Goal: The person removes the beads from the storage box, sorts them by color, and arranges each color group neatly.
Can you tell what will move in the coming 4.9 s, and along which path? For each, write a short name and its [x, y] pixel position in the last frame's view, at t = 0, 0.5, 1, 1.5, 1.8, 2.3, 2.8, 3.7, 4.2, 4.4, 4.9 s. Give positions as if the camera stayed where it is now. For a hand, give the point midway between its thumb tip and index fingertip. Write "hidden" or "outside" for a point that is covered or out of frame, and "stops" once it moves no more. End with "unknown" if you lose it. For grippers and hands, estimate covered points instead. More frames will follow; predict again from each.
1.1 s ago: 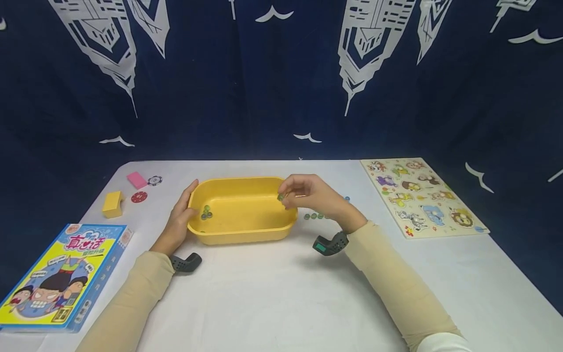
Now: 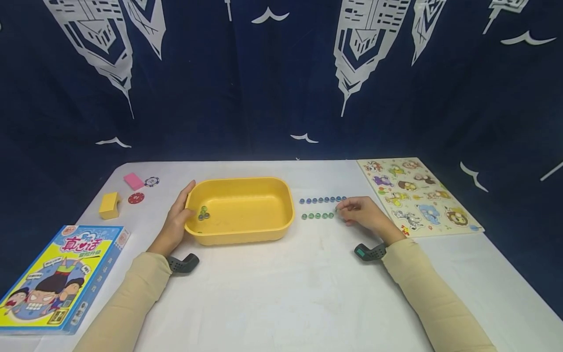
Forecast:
blue glass bead: hidden hidden hidden hidden hidden hidden hidden [285, 200] [333, 182] [344, 185] [350, 196]
right hand: [345, 213] [344, 213] [328, 196] [269, 201] [236, 220] [214, 235] [218, 230] [291, 203] [339, 184] [351, 187] [358, 197]

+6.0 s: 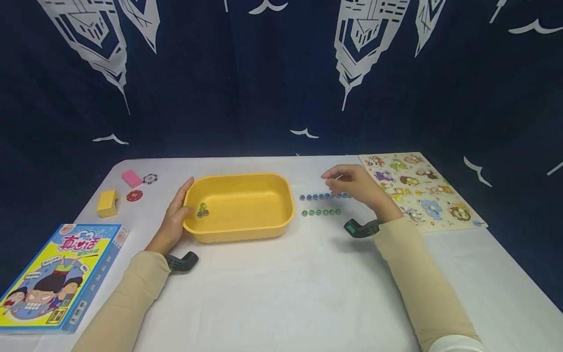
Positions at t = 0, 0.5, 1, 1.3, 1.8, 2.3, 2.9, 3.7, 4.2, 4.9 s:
blue glass bead: hidden hidden hidden hidden [215, 222] [255, 200] [316, 175] [359, 184] [356, 193] [355, 195]
right hand: [331, 181] [252, 213] [218, 229] [217, 233] [222, 222] [261, 202] [324, 176] [365, 185] [364, 193] [359, 175]

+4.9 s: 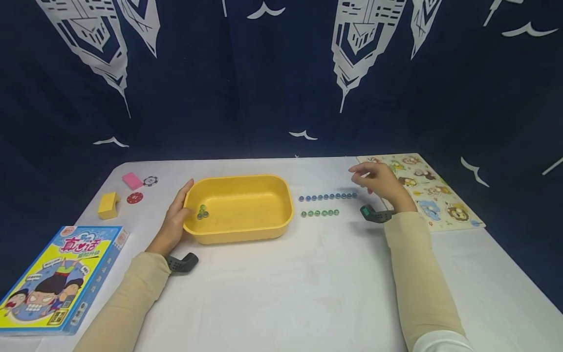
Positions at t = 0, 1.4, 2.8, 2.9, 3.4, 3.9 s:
green glass bead: hidden hidden [214, 220] [225, 216] [279, 199] [324, 199]
right hand: [357, 176] [228, 216] [225, 222] [232, 218] [286, 202] [330, 201]

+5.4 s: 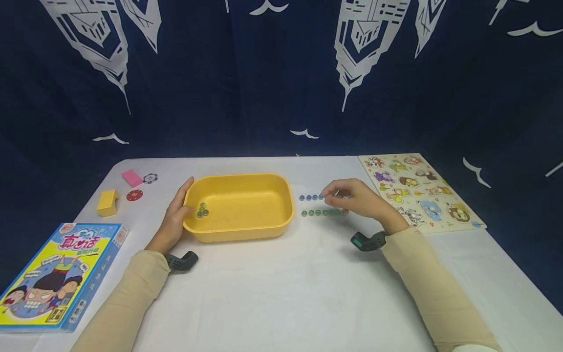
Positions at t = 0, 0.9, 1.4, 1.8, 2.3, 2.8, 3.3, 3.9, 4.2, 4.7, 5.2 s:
green glass bead: hidden hidden hidden hidden [251, 206] [319, 193] [350, 204] [349, 211] stops
right hand: [330, 200] [220, 224] [212, 233] [218, 229] [258, 208] [326, 196] [356, 207] [356, 210] [348, 196] [285, 183] [233, 187]

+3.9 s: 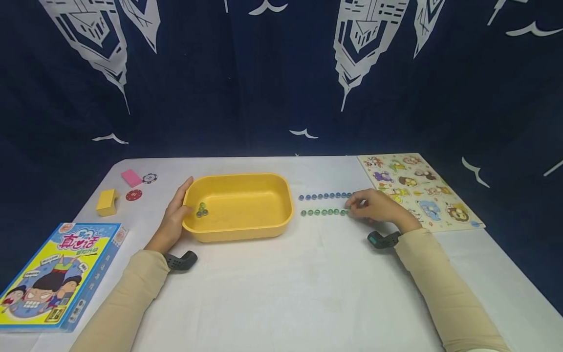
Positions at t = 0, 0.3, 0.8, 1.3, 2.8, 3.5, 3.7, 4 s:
blue glass bead: [205, 212] [205, 212] [205, 212] [205, 212] [211, 204] [266, 186] [296, 179] [337, 174]
right hand: [355, 210] [347, 196] [284, 182] [233, 187] [218, 205] [273, 187] [303, 182] [344, 175]

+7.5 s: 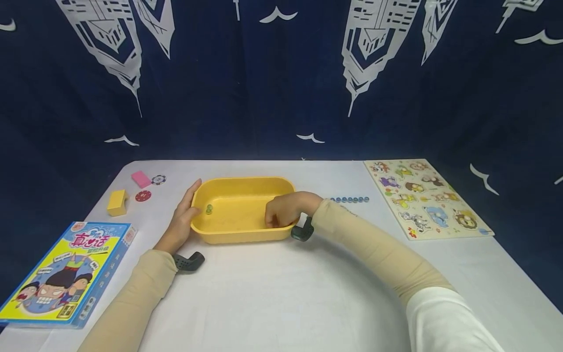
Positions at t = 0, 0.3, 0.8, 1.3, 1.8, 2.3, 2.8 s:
blue glass bead: hidden hidden [302, 198] [362, 173] [375, 193] [373, 198] [373, 198]
right hand: [290, 222] [282, 226] [309, 200] [367, 176] [382, 193] [380, 198] [373, 183]

